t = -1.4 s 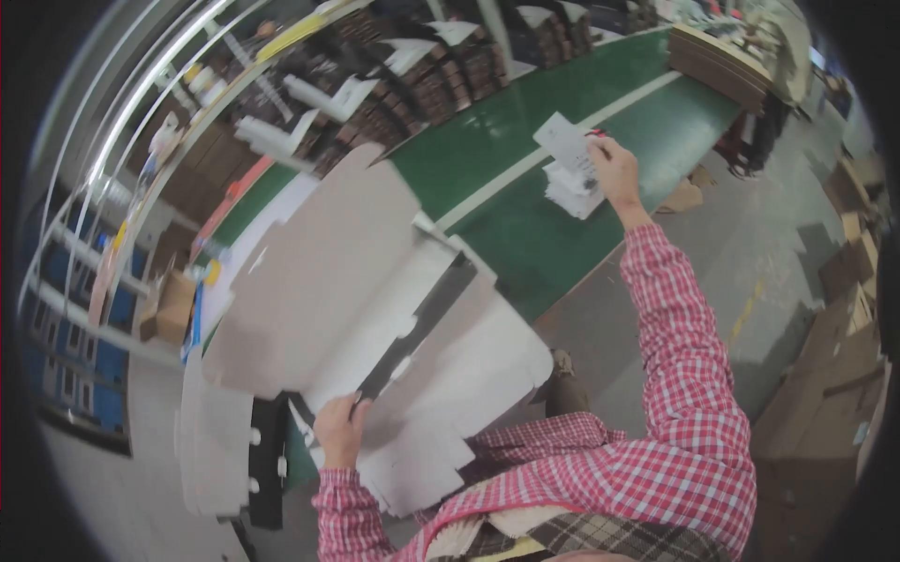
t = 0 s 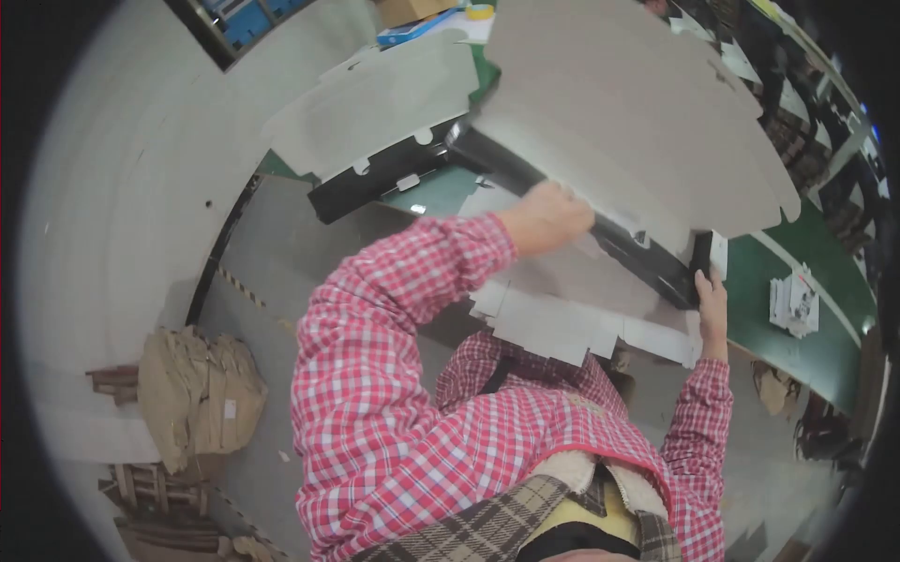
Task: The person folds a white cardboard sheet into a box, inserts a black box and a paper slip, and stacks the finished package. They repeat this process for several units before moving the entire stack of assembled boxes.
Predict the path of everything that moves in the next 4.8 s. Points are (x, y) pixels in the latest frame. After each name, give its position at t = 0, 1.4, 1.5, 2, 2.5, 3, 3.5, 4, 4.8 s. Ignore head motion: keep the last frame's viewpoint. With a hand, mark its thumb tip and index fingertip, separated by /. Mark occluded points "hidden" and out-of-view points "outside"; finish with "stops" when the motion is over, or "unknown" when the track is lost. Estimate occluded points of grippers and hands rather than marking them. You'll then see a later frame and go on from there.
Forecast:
black and white cardboard box: (612, 176) (233, 351) stops
black and white cardboard box: (562, 299) (604, 215) (595, 223) (449, 307) (432, 313) (411, 310) (390, 297) (371, 287) (348, 504)
left hand: (564, 220)/(566, 225) (457, 232)/(469, 228) (444, 269)/(444, 250) (436, 382)/(412, 352) (435, 420)/(430, 389) (444, 430)/(428, 383) (398, 388)/(379, 368) (416, 371)/(412, 358) outside
right hand: (700, 272)/(712, 266) (724, 275)/(735, 264) (722, 277)/(722, 268) (491, 354)/(487, 319) (512, 374)/(475, 329) (482, 356)/(470, 306) (456, 335)/(458, 315) (443, 319)/(441, 308) (389, 467)/(384, 468)

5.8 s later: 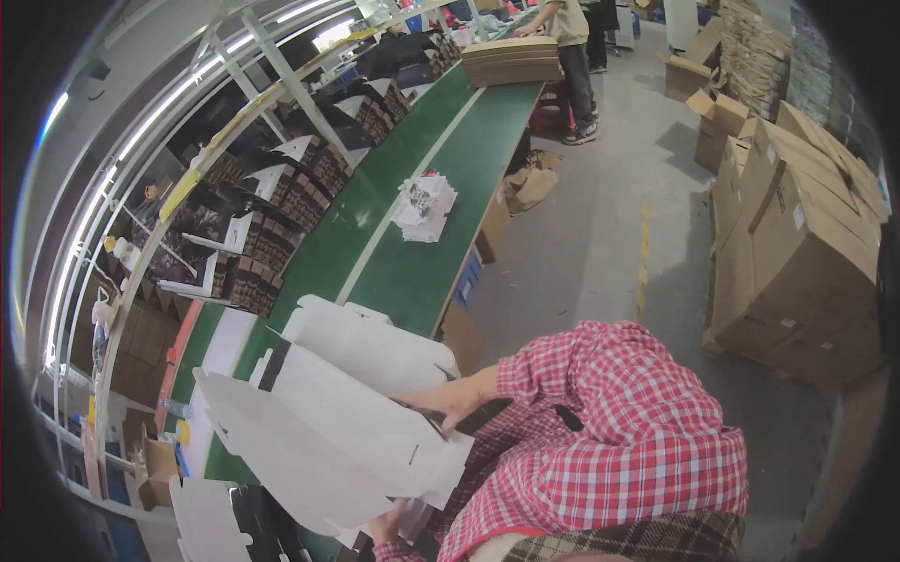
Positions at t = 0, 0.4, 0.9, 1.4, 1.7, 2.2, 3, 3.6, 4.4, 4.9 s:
black and white cardboard box: (335, 436) (401, 157) (460, 103) (377, 145) (331, 283) (330, 430) (330, 430) (245, 388) (261, 317) (382, 283)
printed paper slip: hidden hidden hidden hidden hidden (407, 191) (388, 185) (283, 312) stops
left hand: (413, 497)/(385, 491) (425, 244)/(418, 227) (445, 156)/(431, 167) (390, 212)/(366, 219) (367, 343)/(367, 355) (314, 552)/(295, 560) (320, 486)/(309, 472) (307, 445)/(292, 445) (306, 378)/(289, 381) (436, 340)/(422, 312)
right hand: (442, 439)/(392, 398) (486, 211)/(471, 180) (522, 140)/(525, 141) (432, 216)/(433, 199) (408, 346)/(415, 337) (408, 228)/(407, 214) (387, 196)/(392, 200) (313, 252)/(278, 256) (427, 261)/(425, 243) (539, 252)/(547, 223)

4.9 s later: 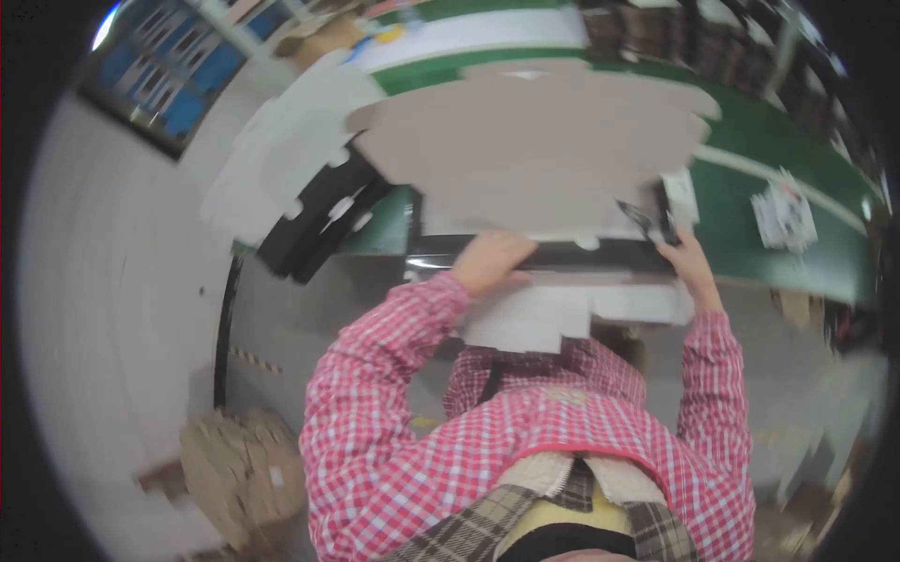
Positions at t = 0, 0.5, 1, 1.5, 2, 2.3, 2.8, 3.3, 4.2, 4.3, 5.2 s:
black and white cardboard box: (534, 183) (450, 183) (360, 216) (239, 208) stops
black and white cardboard box: (541, 309) (541, 309) (541, 309) (521, 261) (525, 236) (480, 197) (474, 216) (451, 174) (510, 189) (518, 185) (511, 216)
left hand: (532, 280)/(530, 249) (461, 239)/(472, 244) (389, 266)/(380, 255) (422, 315)/(409, 322) (437, 302)/(441, 301) (496, 293)/(477, 262) (477, 317)/(457, 303) (451, 297)/(445, 251) (536, 278)/(542, 277) (545, 280)/(550, 279) (462, 243)/(460, 242)
right hand: (658, 242)/(669, 225) (679, 305)/(693, 274) (700, 366)/(702, 352) (637, 285)/(649, 263) (607, 267)/(606, 264) (544, 299)/(528, 249) (552, 301)/(537, 240) (516, 225)/(519, 199) (584, 245)/(578, 242) (588, 246)/(586, 238) (600, 243)/(612, 227)

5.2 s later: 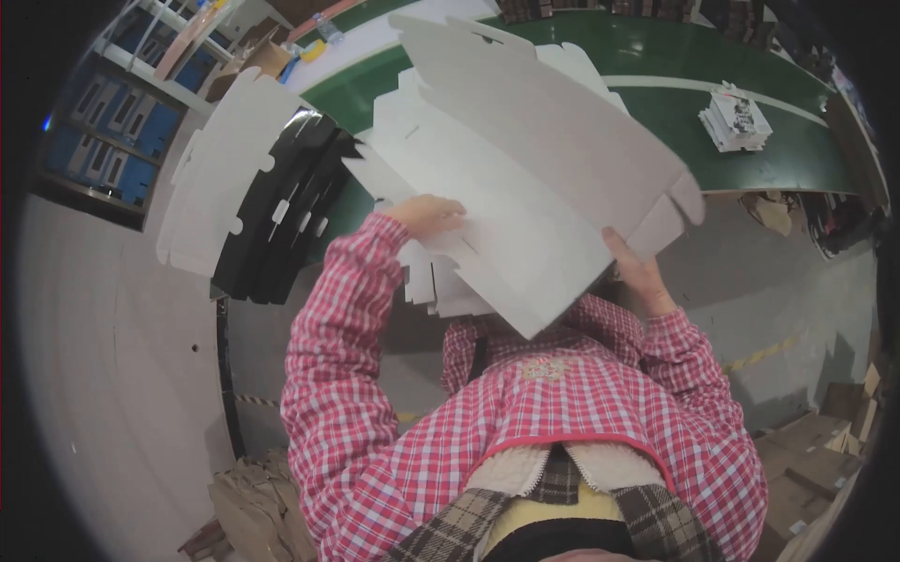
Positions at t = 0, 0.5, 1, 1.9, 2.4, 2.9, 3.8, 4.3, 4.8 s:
black and white cardboard box: (520, 190) (457, 184) (636, 97) (574, 64) (524, 110) (278, 275) (287, 256) (426, 112) (356, 136)
printed paper slip: (738, 115) (738, 115) (738, 115) (738, 115) (738, 115) (738, 115) (436, 40) (506, 147) hidden
left hand: (458, 213)/(452, 210) (327, 208)/(334, 212) (559, 142)/(548, 114) (534, 113)/(510, 113) (505, 184)/(471, 187) (317, 360)/(324, 361) (337, 317)/(330, 316) (382, 223)/(370, 208) (402, 228)/(388, 202)
right hand: (612, 226)/(620, 208) (656, 161)/(655, 169) (702, 202)/(706, 167) (630, 136)/(629, 152) (546, 225)/(558, 222) (380, 351)/(378, 348) (465, 34)/(464, 42) (624, 149)/(591, 118) (510, 136)/(513, 102)

